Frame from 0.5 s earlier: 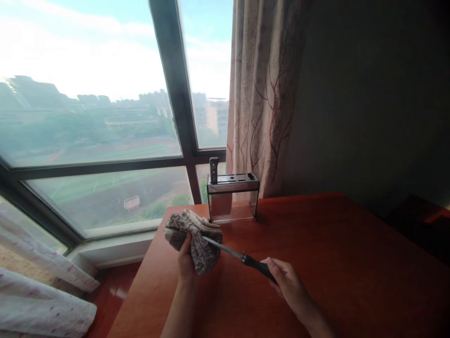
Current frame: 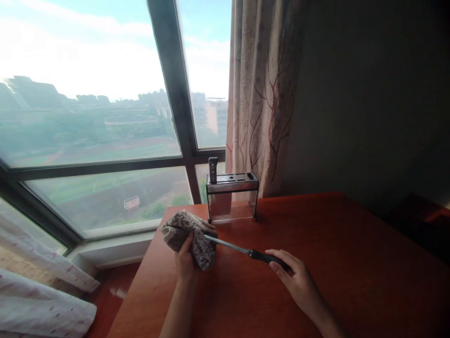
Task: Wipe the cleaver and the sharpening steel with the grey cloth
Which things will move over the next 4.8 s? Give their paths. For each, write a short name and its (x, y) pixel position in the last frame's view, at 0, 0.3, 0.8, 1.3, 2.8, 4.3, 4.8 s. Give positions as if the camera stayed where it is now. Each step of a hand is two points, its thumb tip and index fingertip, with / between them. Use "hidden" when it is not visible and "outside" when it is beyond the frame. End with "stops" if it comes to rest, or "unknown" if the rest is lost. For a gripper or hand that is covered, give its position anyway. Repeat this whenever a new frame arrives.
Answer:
grey cloth: (190, 238) (194, 238) (206, 241) (215, 243) (212, 242) (203, 240) (204, 240)
sharpening steel with black handle: (242, 250) (240, 250) (230, 247) (222, 243) (220, 241) (224, 245) (228, 245)
left hand: (194, 235)/(191, 228) (194, 233)/(195, 224) (208, 236)/(212, 229) (217, 238)/(220, 234) (213, 236)/(217, 230) (204, 234)/(207, 228) (206, 235)/(210, 228)
right hand: (272, 263)/(266, 254) (269, 265)/(263, 254) (257, 262)/(251, 258) (246, 264)/(240, 253) (246, 263)/(238, 251) (253, 266)/(245, 255) (256, 262)/(249, 254)

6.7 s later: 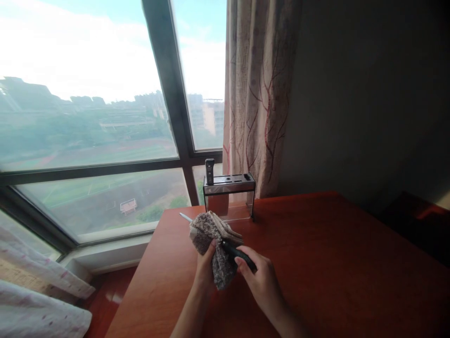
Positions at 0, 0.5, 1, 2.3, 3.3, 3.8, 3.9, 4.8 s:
grey cloth: hidden hidden (214, 246) (223, 248) (226, 240) (257, 233) (263, 230) (259, 228)
sharpening steel with black handle: (218, 241) (217, 240) (217, 242) (221, 240) (216, 238) (243, 240) (249, 234) (251, 232)
right hand: (238, 258)/(235, 252) (238, 261)/(235, 250) (249, 248)/(240, 272) (237, 253)/(238, 270) unknown

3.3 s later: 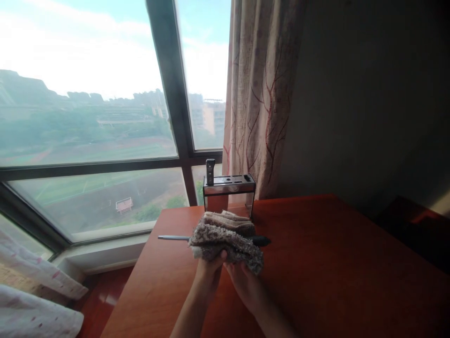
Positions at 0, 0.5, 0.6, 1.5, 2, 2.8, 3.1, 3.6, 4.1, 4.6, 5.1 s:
grey cloth: (226, 241) (257, 235) (263, 231) (258, 229) (264, 226) (268, 230) (262, 238) (266, 246) (263, 232) (259, 231) (263, 234)
sharpening steel with black handle: (215, 239) (243, 241) (249, 236) (251, 234) (235, 216) (251, 232) (252, 237) (254, 234) (251, 236) stops
left hand: (224, 251)/(221, 233) (229, 252)/(232, 236) (228, 247)/(232, 239) (239, 252)/(242, 265) (224, 241)/(228, 253) (239, 253)/(240, 266) (242, 257)/(238, 272) (236, 254)/(237, 265) (238, 253)/(239, 266) (238, 252)/(237, 262) (234, 248)/(239, 263)

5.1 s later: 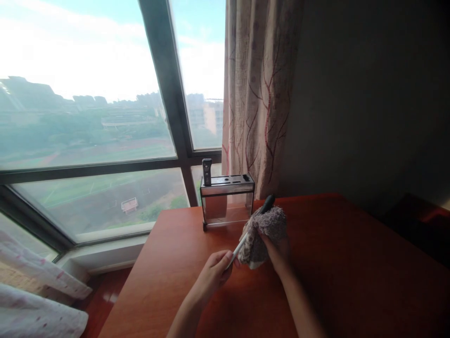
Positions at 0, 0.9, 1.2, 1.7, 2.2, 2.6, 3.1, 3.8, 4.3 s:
grey cloth: (263, 236) (258, 242) (262, 249) (273, 235) (265, 230) (270, 234) (267, 232) (269, 238) (264, 232)
sharpening steel with black handle: (248, 235) (249, 237) (253, 238) (250, 237) (247, 237) (254, 242) (250, 237) (255, 246) (249, 239)
left hand: (232, 251)/(238, 266) (236, 255)/(233, 271) (234, 254)/(235, 272) (237, 257)/(237, 267) (233, 252)/(231, 255) (236, 255)/(236, 270) (231, 252)/(232, 252) (238, 258)/(237, 280) (232, 253)/(234, 254)
right hand: (259, 230)/(262, 225) (265, 231)/(260, 228) (270, 232)/(260, 236) (289, 229)/(276, 227) (269, 226)/(272, 218) (274, 232)/(270, 220) (270, 230)/(270, 220) (274, 235)/(269, 225) (270, 229)/(269, 220)

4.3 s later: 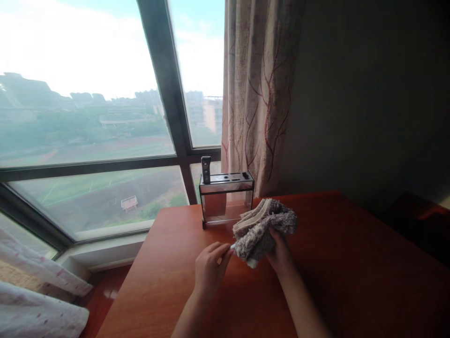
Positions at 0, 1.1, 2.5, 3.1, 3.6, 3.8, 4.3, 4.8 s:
grey cloth: (264, 230) (277, 227) (277, 230) (270, 229) stops
left hand: (232, 251)/(233, 251) (233, 255)/(234, 254) (236, 254)/(237, 267) (230, 250)/(229, 250) (228, 250)/(228, 252) (228, 250)/(226, 255) (231, 251)/(229, 253) (230, 251)/(226, 256)
right hand: (269, 227)/(268, 218) (284, 221)/(286, 214) (283, 229)/(278, 218) (276, 222)/(278, 215) (281, 220)/(283, 214) (282, 220)/(281, 215) stops

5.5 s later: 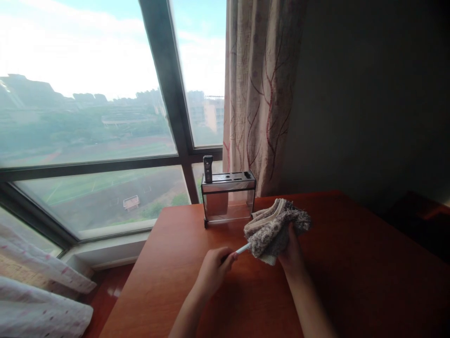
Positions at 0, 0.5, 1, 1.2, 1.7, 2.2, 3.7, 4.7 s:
grey cloth: (275, 229) (275, 228) (277, 228) (274, 228) (267, 229) (264, 236) (258, 238) (251, 247)
sharpening steel with black handle: (253, 242) (247, 242) (253, 244) (250, 242) (242, 242) (244, 242) (246, 243) (248, 236)
left hand: (236, 253)/(235, 266) (232, 251)/(232, 252) (235, 252)/(234, 267) (235, 252)/(233, 263) (232, 250)/(231, 252) (234, 249)/(232, 270) (244, 254)/(241, 272) (236, 255)/(244, 256)
right hand: (289, 221)/(276, 215) (287, 221)/(282, 213) (291, 222)/(278, 215) (289, 223)/(278, 215) (270, 225)/(272, 218) (273, 232)/(270, 225) (262, 235)/(263, 227) (250, 240)/(250, 232)

